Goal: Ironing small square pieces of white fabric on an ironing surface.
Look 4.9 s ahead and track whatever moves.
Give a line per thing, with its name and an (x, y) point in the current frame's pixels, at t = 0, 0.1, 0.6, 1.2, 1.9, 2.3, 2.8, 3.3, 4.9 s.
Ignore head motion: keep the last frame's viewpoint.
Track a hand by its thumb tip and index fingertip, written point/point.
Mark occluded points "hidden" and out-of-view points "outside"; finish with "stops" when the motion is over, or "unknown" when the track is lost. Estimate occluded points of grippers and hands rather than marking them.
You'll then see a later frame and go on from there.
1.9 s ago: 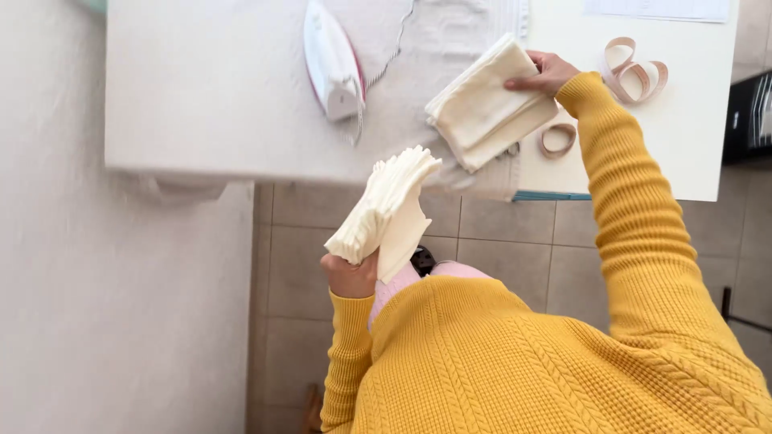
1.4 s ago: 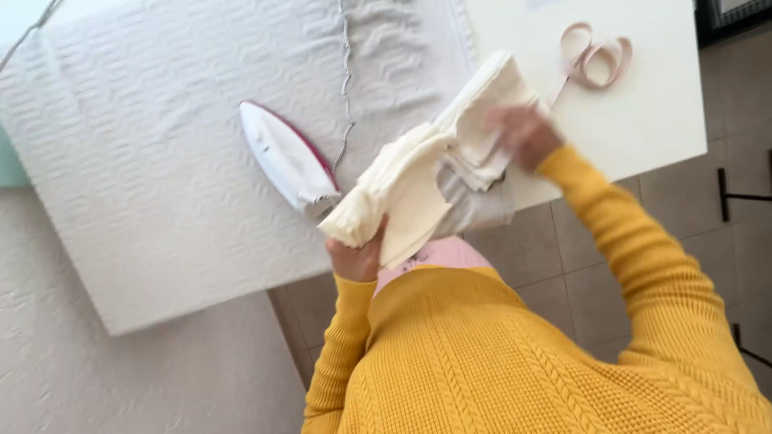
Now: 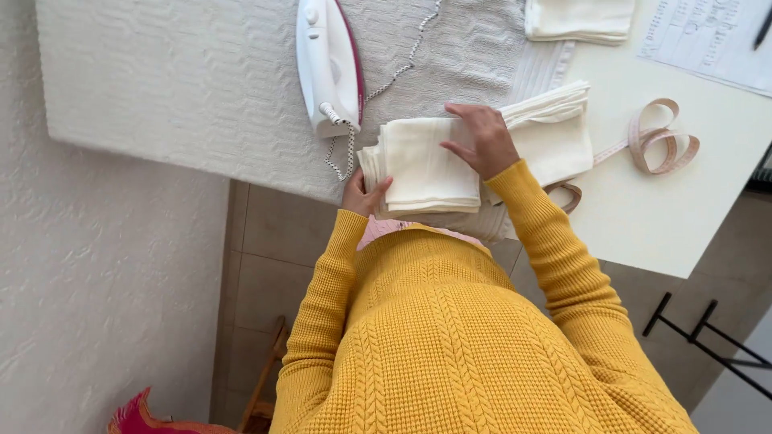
white and magenta iron: (329, 63) (329, 63) (329, 63) (329, 63) (329, 63) (329, 63) (329, 63) (333, 29) outside
thick stack of cream fabric squares: (425, 165) (427, 166) (414, 184) (370, 181) (415, 171) (423, 176) (319, 215) outside outside
left hand: (393, 182)/(382, 169) (383, 185)/(371, 161) (420, 243)/(388, 179) (275, 220)/(284, 199) (372, 182)/(370, 163) (401, 178)/(386, 163) (308, 224)/(280, 167) outside (255, 88)/(261, 70)
right hand: (442, 145)/(451, 107) (426, 146)/(433, 107) (459, 212)/(446, 198) (436, 152)/(440, 114) (452, 166)/(473, 129) (455, 163)/(475, 140) (470, 170)/(483, 150) (324, 36)/(344, 6) (294, 38)/(297, 19)

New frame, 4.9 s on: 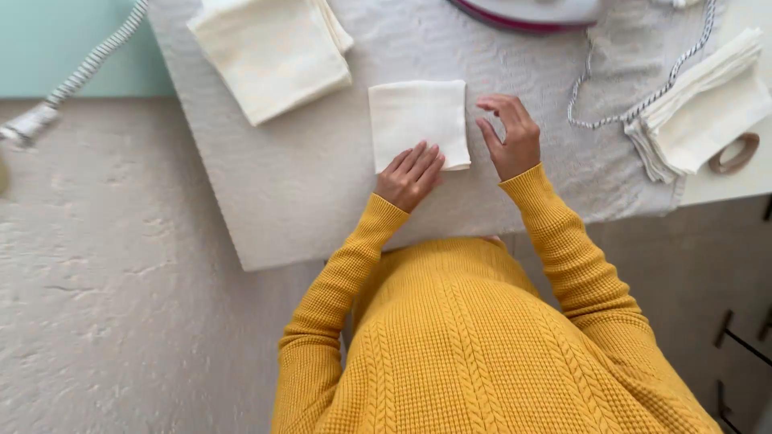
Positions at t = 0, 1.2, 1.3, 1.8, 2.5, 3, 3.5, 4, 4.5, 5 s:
white and magenta iron: (528, 10) (508, 29) (506, 32) (427, 107) (419, 151) (418, 155) (415, 149) (425, 118) (459, 130) (426, 134)
single white fabric square: (419, 124) (414, 131) (412, 140) (394, 146) stops
left hand: (430, 171)/(437, 154) (442, 187)/(450, 161) (396, 168)/(389, 158) (392, 164)/(380, 171) (334, 176)/(332, 176) (330, 179)/(332, 179) (329, 177)/(331, 175) (333, 167)/(333, 164) (396, 94)/(376, 94) (377, 94)/(370, 87)

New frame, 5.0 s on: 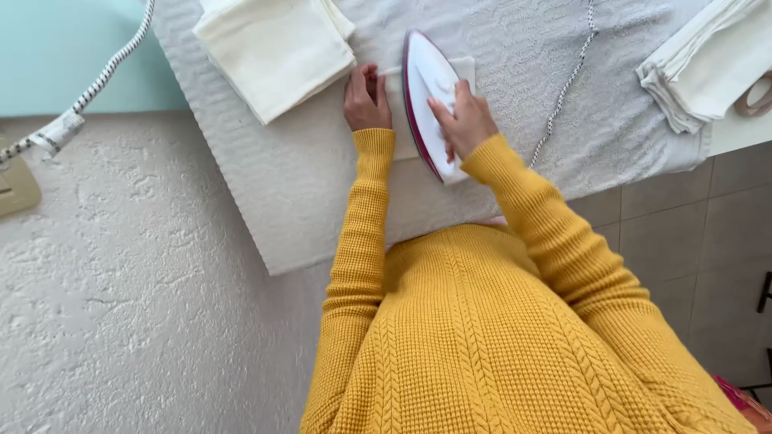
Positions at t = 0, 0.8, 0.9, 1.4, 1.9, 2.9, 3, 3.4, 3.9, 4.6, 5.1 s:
white and magenta iron: (437, 106) (420, 119) (443, 103) (549, 73) (566, 58) (510, 84) (475, 84) (457, 80) (446, 74) (416, 120) (405, 124)
single white fabric square: (416, 108) (416, 108) (416, 108) (445, 114) (484, 121) (444, 111) (419, 102) stops
left hand: (380, 77)/(372, 70) (363, 136)/(346, 111) (364, 136)/(347, 111) (455, 76)/(451, 42) (439, 111)/(432, 93) (389, 99)/(375, 104) (384, 100)/(373, 106) (378, 100)/(371, 107) (377, 98)/(369, 107) (359, 115)/(352, 109) (354, 135)/(334, 112)
right hand: (432, 101)/(446, 103) (413, 106)/(435, 105) (440, 99)/(460, 99) (551, 58)/(580, 44) (478, 136)/(479, 121) (500, 77)/(518, 73) (471, 80)/(493, 73) (450, 70)/(471, 62) (441, 69)/(464, 61) (408, 127)/(431, 110) (402, 134)/(428, 121)

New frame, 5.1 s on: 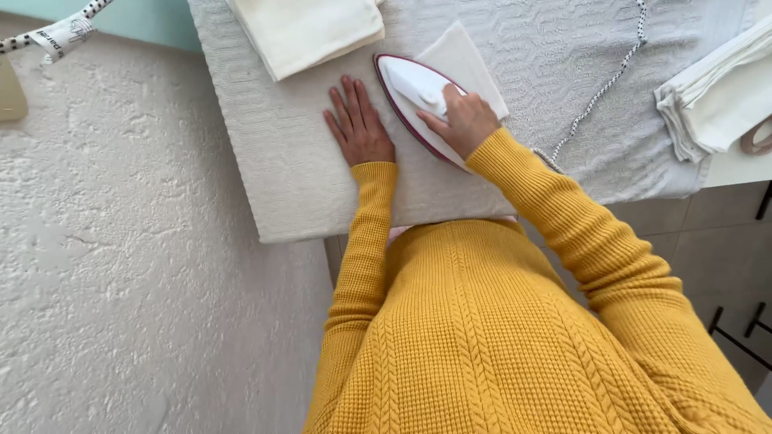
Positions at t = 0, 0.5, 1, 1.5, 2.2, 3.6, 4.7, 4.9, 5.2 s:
white and magenta iron: (428, 106) (416, 104) (424, 115) (431, 117) (441, 86) (458, 87) (467, 63) (466, 58) (469, 55)
left hand: (372, 110)/(356, 83) (369, 107)/(354, 80) (368, 110)/(356, 80) (369, 110)/(355, 81) (385, 106)/(366, 77) (431, 105)/(404, 69) stops
right hand: (423, 117)/(449, 108) (417, 118)/(444, 109) (419, 118)/(447, 103) (422, 118)/(448, 105) (443, 89)/(469, 83) (466, 83)/(490, 70) (471, 58)/(500, 55) (473, 58)/(500, 57) (476, 53)/(505, 47)

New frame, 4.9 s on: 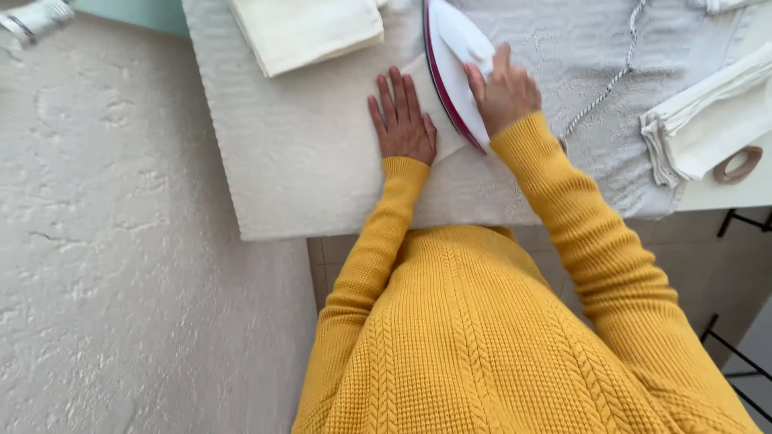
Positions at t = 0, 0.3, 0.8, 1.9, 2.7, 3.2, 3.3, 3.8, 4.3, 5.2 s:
white and magenta iron: (464, 70) (467, 67) (482, 88) (490, 87) (449, 98) (421, 105) (430, 124) (496, 113) (574, 82) (574, 82)
single white fabric square: (437, 104) (437, 104) (437, 104) (437, 104) (437, 104) (437, 104) (437, 104) (437, 104) (461, 117) (474, 104)
left hand: (425, 113)/(402, 73) (428, 112)/(405, 73) (436, 101)/(415, 63) (436, 102)/(428, 62) (374, 129)/(355, 99) (373, 127)/(355, 97) (375, 126)/(358, 97) (387, 118)/(366, 90) (402, 89)/(393, 82) (425, 157)/(430, 151)
right hand: (471, 70)/(498, 71) (475, 66)/(503, 62) (484, 73)/(514, 69) (493, 72)/(519, 72) (449, 93)/(474, 88) (425, 119)/(457, 102) (427, 120)/(454, 109) (505, 106)/(526, 108) (453, 73)/(443, 49) (498, 147)/(494, 146)

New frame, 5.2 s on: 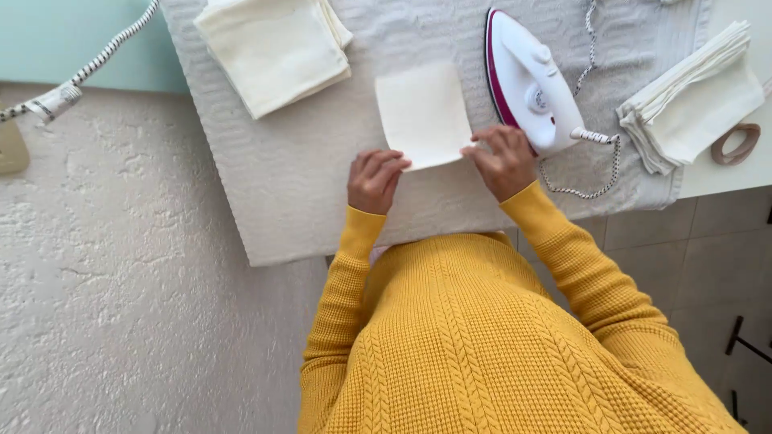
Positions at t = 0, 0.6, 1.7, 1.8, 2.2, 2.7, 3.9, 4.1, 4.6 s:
white and magenta iron: (531, 84) (526, 88) (416, 131) (415, 144) (409, 145) (408, 160) (421, 143) (429, 140) (439, 122)
single white fabric square: (423, 116) (409, 147) stops
left hand: (402, 170)/(405, 164) (402, 116)/(381, 96) (376, 133)/(367, 116) (371, 148)/(361, 127) (368, 153)/(354, 128) (369, 154)/(354, 130) (370, 155)/(355, 130) (369, 150)/(357, 125) (400, 133)/(387, 100)
right hand: (470, 153)/(467, 152) (530, 84)/(536, 101) (415, 136)/(436, 138) (413, 143)/(433, 142) (405, 143)/(428, 140) (405, 153)/(427, 151) (418, 131)/(445, 129) (428, 135)/(454, 133) (440, 118)/(465, 121)

